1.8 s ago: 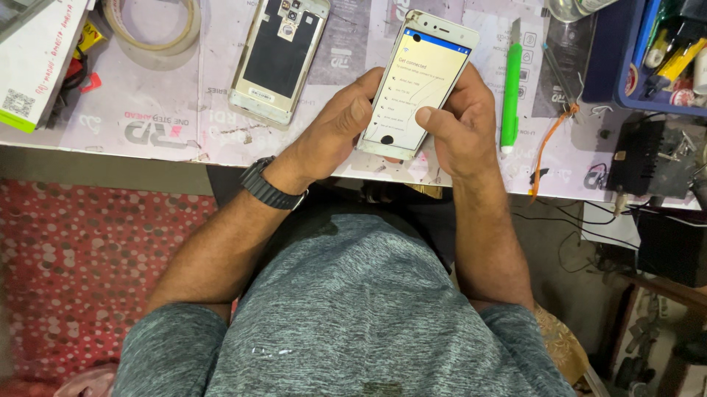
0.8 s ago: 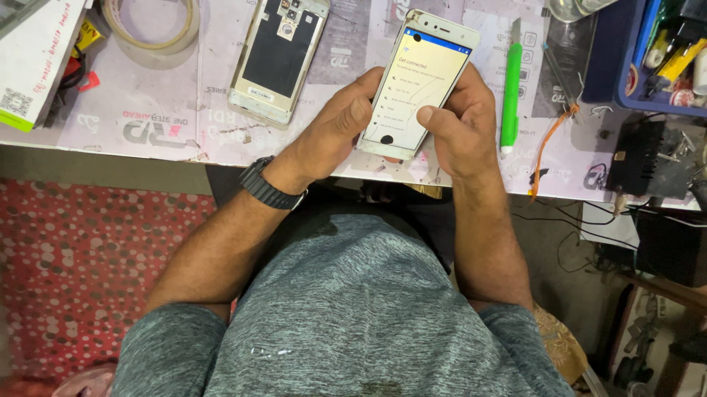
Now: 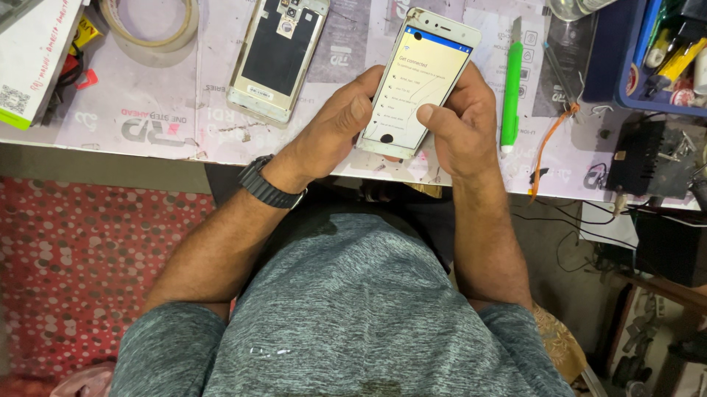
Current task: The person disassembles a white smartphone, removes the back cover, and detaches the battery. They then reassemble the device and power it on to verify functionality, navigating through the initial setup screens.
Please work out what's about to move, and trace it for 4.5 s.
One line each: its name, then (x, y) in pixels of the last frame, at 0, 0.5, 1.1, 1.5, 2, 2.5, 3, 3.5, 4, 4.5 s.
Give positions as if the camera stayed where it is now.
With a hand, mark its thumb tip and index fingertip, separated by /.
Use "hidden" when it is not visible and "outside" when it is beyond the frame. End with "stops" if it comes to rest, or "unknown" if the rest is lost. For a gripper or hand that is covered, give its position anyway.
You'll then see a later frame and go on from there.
right hand: (424, 110)/(424, 65) (424, 110)/(425, 64) (424, 109)/(425, 64) (424, 109)/(425, 64) (411, 114)/(431, 46) (395, 123)/(428, 47) (424, 117)/(428, 45) (434, 111)/(424, 51) stops

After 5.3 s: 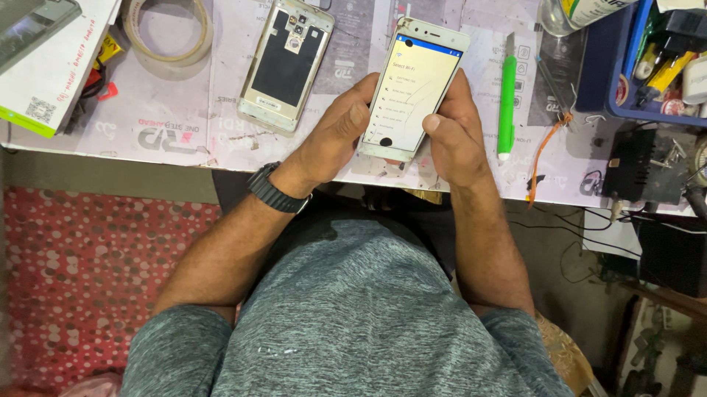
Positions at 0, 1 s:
right hand: (433, 121)/(423, 63) (413, 132)/(422, 62)

